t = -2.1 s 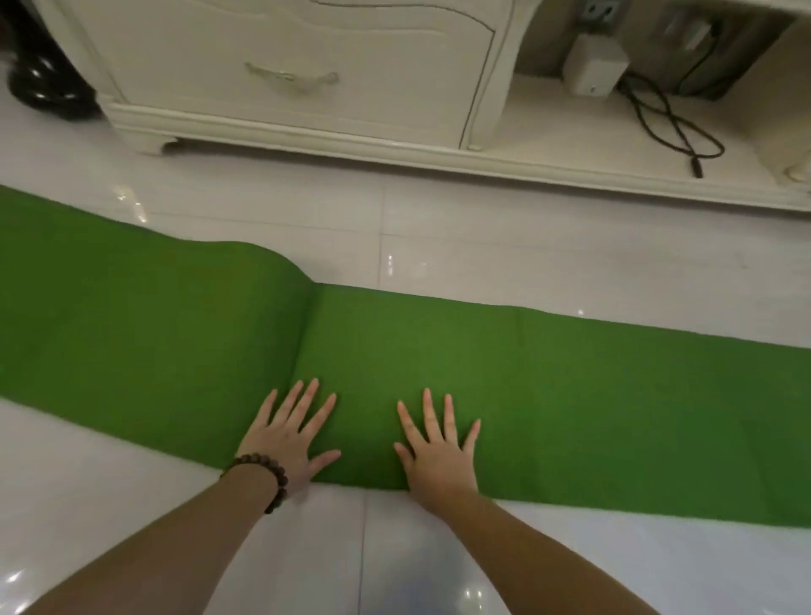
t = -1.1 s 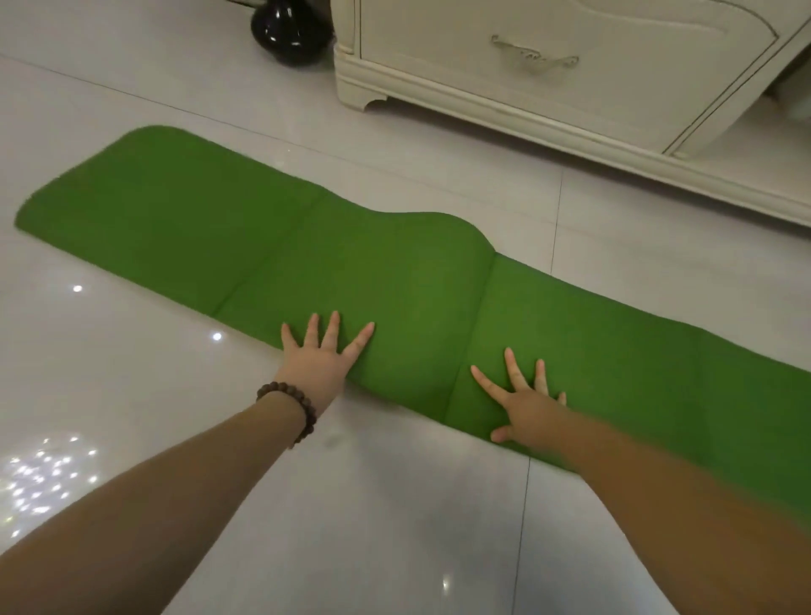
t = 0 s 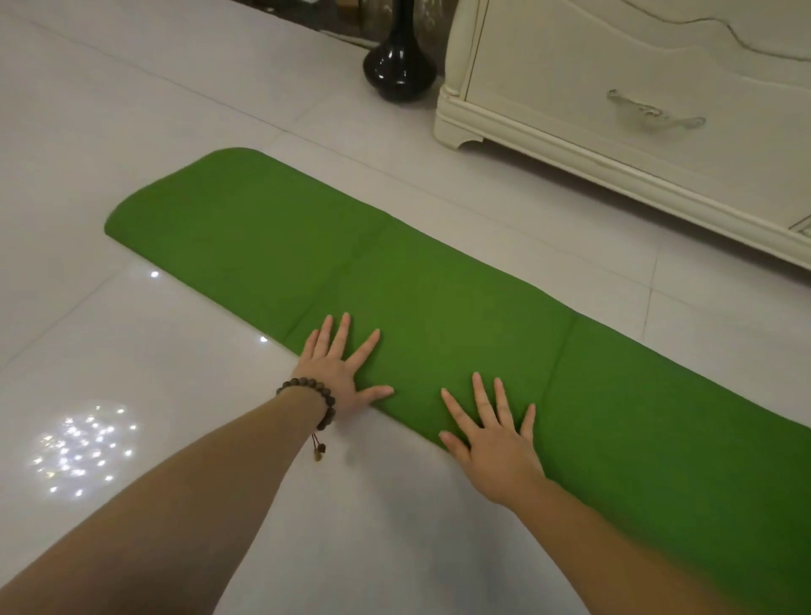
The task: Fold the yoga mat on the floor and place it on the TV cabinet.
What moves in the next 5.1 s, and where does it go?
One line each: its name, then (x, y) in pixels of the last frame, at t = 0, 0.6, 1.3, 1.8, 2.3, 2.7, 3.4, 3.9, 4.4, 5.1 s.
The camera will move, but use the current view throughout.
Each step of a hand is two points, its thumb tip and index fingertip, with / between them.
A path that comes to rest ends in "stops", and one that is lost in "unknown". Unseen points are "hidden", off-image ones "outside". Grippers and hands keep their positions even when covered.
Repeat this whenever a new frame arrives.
left hand: (392, 382)/(377, 326) (324, 306)/(293, 267) (316, 298)/(294, 272) (318, 304)/(296, 282) (317, 306)/(295, 280) (319, 300)/(293, 274) (609, 514)/(553, 392) (615, 524)/(573, 396) (696, 535)/(656, 453) outside
right hand: (444, 432)/(444, 387) (332, 327)/(326, 293) (334, 295)/(330, 270) (333, 214)/(326, 197) (303, 216)/(309, 195) (394, 333)/(395, 305) (560, 359)/(565, 329) outside outside outside

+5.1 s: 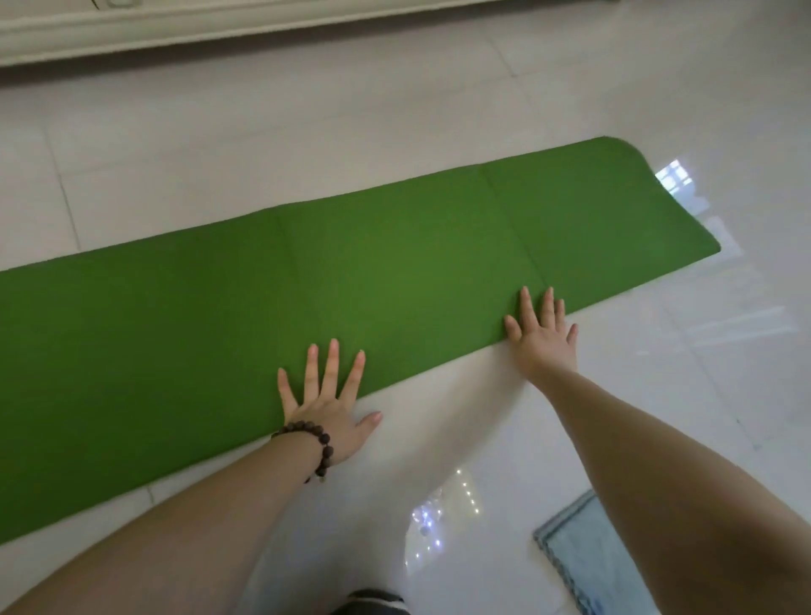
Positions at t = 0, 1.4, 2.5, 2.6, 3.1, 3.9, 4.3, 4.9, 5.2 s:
green yoga mat: (190, 349) (190, 349) (190, 349) (190, 349) (190, 349) (190, 349) (190, 349) (516, 189) (566, 148)

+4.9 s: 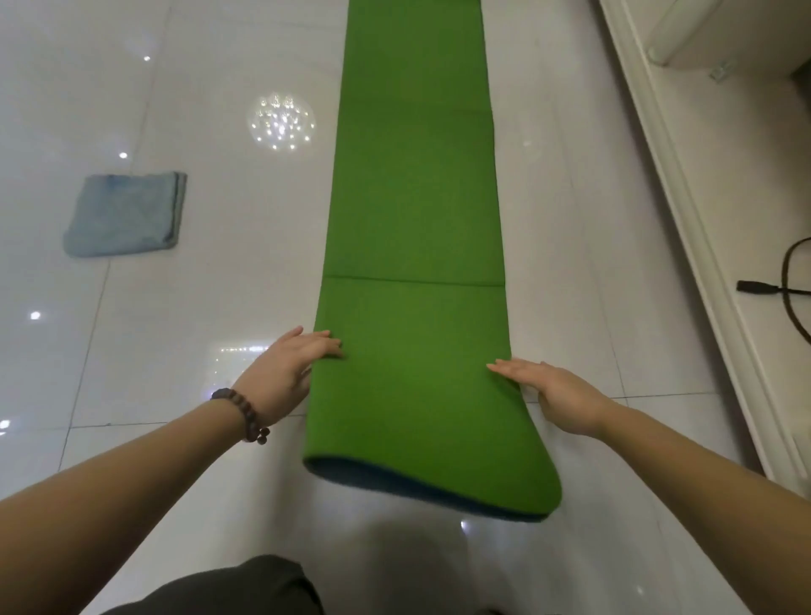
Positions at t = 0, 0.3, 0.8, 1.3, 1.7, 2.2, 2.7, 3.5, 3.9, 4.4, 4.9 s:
green yoga mat: (416, 89) (419, 53) (430, 80) (410, 96) (405, 109) (399, 121) (401, 134) (403, 131) (406, 107) (411, 117) (426, 194)
left hand: (308, 364)/(339, 348) (323, 262)/(329, 250) (322, 233)/(312, 228) (315, 230)/(292, 222) (343, 302)/(314, 258) (337, 322)/(322, 288) (372, 352)/(358, 322) (335, 256)/(319, 222) (319, 148)/(302, 149) (311, 131)/(293, 117) (299, 178)/(276, 119)
right hand: (551, 392)/(489, 360) (529, 314)/(527, 304) (532, 256)/(532, 247) (519, 243)/(527, 254) (469, 302)/(511, 288) (470, 327)/(514, 302) (371, 400)/(375, 356) (469, 242)/(509, 241) (497, 173)/(515, 167) (522, 142)/(536, 127) (572, 198)/(609, 107)

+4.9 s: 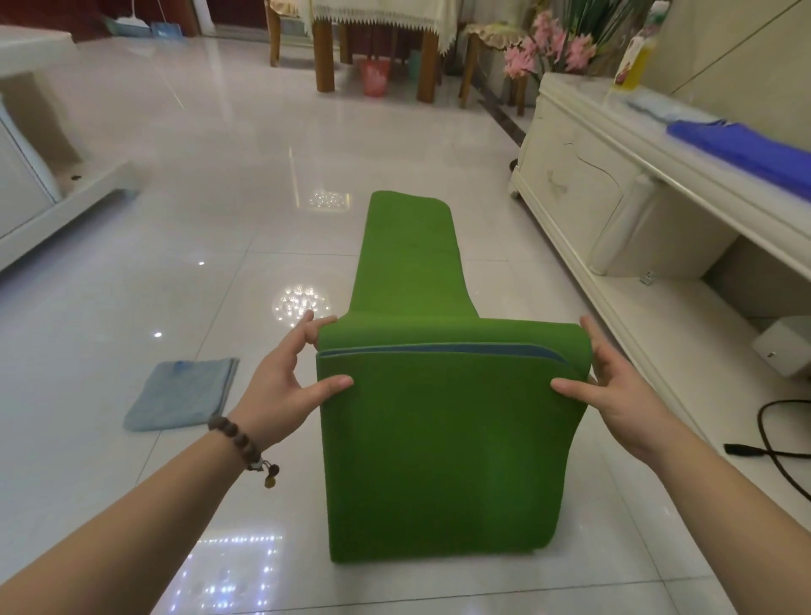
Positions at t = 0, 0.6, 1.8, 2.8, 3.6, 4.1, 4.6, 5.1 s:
green yoga mat: (441, 380) (436, 387) (431, 396) (413, 392) (411, 474) (415, 470) (422, 478) (425, 344)
left hand: (355, 373)/(342, 336) (357, 369)/(325, 299) (367, 346)/(344, 327) (357, 422)/(337, 421) (356, 524)/(324, 474) (354, 402)/(324, 418) (354, 419)/(341, 398) (347, 346)/(325, 290)
right hand: (547, 380)/(557, 321) (544, 383)/(553, 337) (520, 325)/(533, 312) (477, 426)/(502, 406) (473, 517)/(502, 488) (459, 415)/(493, 400) (483, 403)/(486, 409) (517, 326)/(530, 293)

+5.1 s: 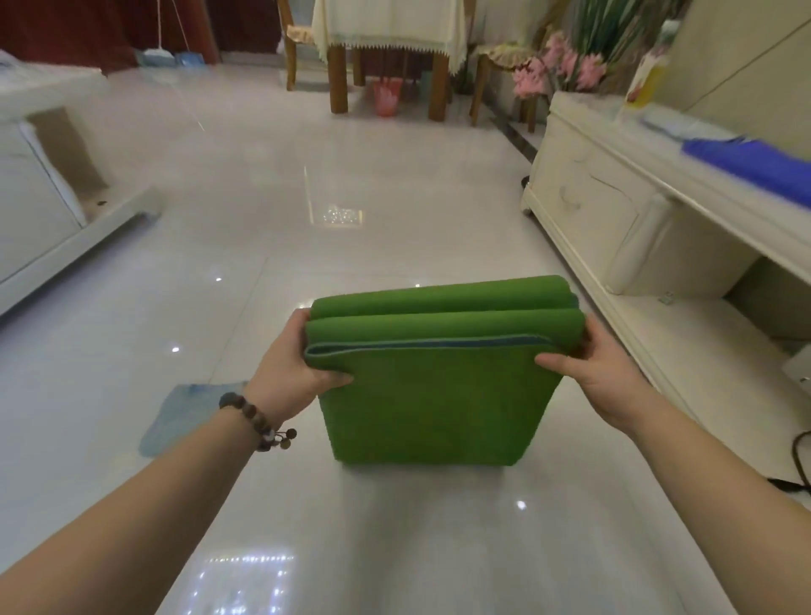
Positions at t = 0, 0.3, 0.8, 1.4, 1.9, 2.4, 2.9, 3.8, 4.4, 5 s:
green yoga mat: (437, 374) (440, 375) (439, 381) (440, 356) (452, 430) (441, 434) (455, 518) (443, 482) stops
left hand: (358, 376)/(337, 320) (358, 394)/(342, 302) (357, 393)/(346, 332) (389, 366)/(375, 270) (475, 407)/(459, 363) (368, 418)/(339, 375) (378, 407)/(362, 369) (399, 484)/(390, 441) stops
right hand: (531, 357)/(544, 320) (534, 380)/(543, 338) (452, 389)/(443, 295) (525, 382)/(538, 331) (534, 406)/(602, 303) (478, 419)/(496, 359) (498, 427)/(495, 395) (409, 490)/(414, 453) (467, 427)/(478, 397) (493, 493)/(512, 455)

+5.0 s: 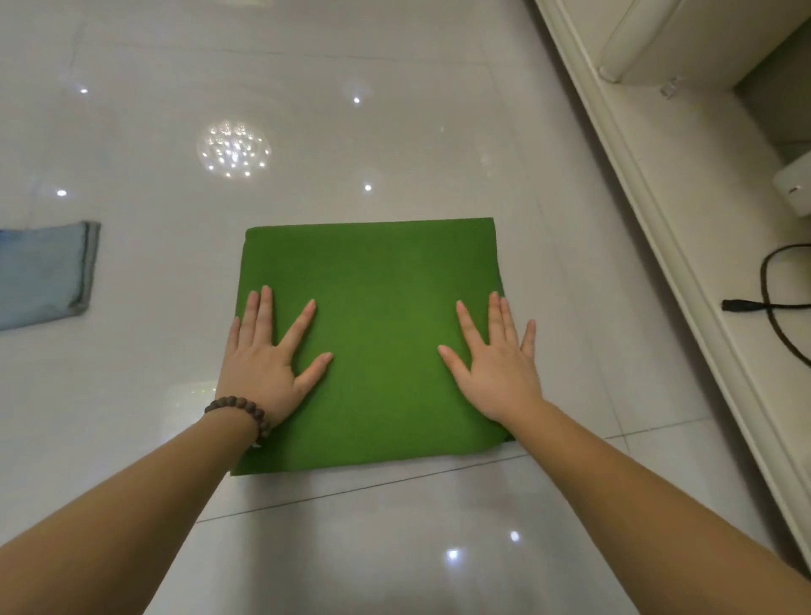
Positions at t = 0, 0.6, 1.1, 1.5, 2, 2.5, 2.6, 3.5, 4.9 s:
green yoga mat: (374, 340) (374, 340) (374, 340) (374, 340) (377, 341) (375, 375) (380, 408) hidden hidden
left hand: (329, 350)/(310, 298) (327, 419)/(297, 354) (324, 415)/(296, 356) (322, 414)/(295, 355) (311, 341)/(271, 289) (293, 360)/(239, 296) (278, 396)/(219, 321) unknown
right hand: (442, 344)/(466, 299) (450, 381)/(472, 335) (245, 287)/(241, 248) (397, 265)/(415, 230) (456, 321)/(485, 275) (467, 360)/(496, 303) (485, 389)/(518, 322) unknown

